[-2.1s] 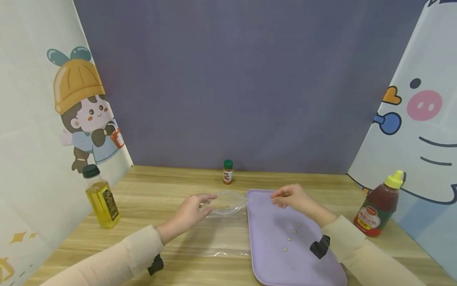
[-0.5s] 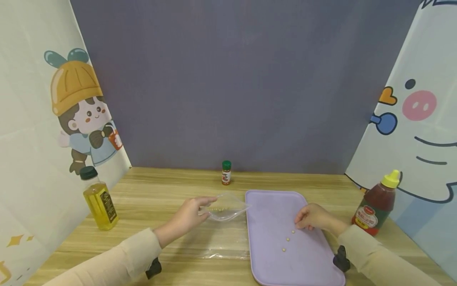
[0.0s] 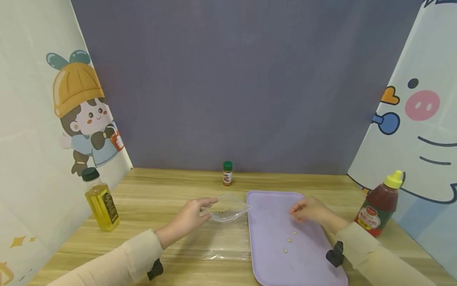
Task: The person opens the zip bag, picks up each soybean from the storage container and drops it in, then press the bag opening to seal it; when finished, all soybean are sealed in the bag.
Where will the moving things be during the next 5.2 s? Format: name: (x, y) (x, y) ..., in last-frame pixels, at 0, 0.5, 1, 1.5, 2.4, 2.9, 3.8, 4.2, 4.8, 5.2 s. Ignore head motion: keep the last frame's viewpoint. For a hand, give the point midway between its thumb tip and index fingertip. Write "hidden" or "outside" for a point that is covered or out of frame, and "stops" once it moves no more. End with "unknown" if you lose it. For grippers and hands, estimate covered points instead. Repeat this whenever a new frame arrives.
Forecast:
small yellow soybean: (291, 214) (263, 198) (236, 196) hidden hidden hidden hidden hidden hidden hidden
small yellow soybean: (295, 233) (295, 233) (295, 233) (295, 233) (295, 233) (295, 232) (291, 225) (278, 206) (251, 197) (238, 196)
right hand: (294, 217) (265, 200) (238, 199) (254, 199) (297, 220) (298, 235) (295, 229) (280, 209) (253, 199) (241, 199)

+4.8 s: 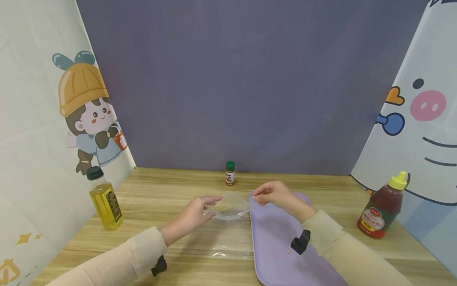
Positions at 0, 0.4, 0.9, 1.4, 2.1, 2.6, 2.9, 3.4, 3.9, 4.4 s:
small yellow soybean: (253, 197) (241, 196) hidden hidden hidden hidden hidden hidden hidden hidden
small yellow soybean: (292, 241) (292, 241) (292, 241) (292, 241) (292, 241) (291, 239) (292, 231) (278, 208) (247, 196) hidden
right hand: (256, 199) (244, 199) (265, 204) (285, 217) (295, 242) (295, 243) (295, 235) (279, 210) (248, 199) (244, 199)

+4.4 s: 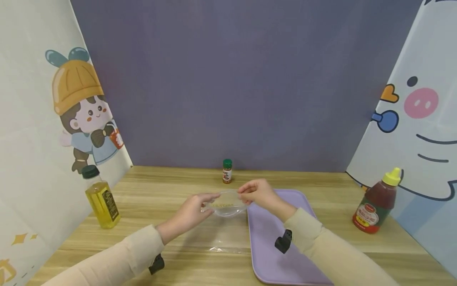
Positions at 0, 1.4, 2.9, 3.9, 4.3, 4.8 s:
small yellow soybean: (285, 247) (285, 247) (268, 196) hidden hidden hidden
left hand: (218, 204) (220, 208) (220, 205) (218, 202) (216, 199) (208, 191)
right hand: (241, 196) (286, 246) (269, 199) (253, 189) (255, 198) (253, 196)

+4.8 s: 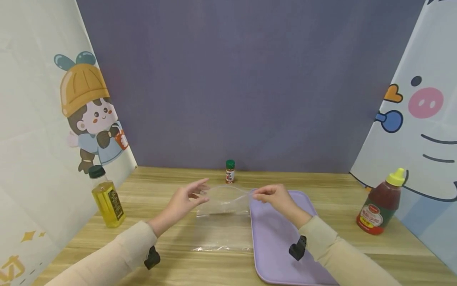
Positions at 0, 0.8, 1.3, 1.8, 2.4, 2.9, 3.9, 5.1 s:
clear plastic zip bag: (224, 202) (224, 199) (224, 200) (224, 202) (225, 203) (224, 202) (223, 202) (214, 204)
left hand: (211, 191) (200, 185) (200, 182) (239, 182) (247, 187) (233, 185) (200, 186) (194, 190)
right hand: (255, 196) (252, 186) (252, 186) (249, 187) (248, 187) (254, 186) (253, 187) (240, 189)

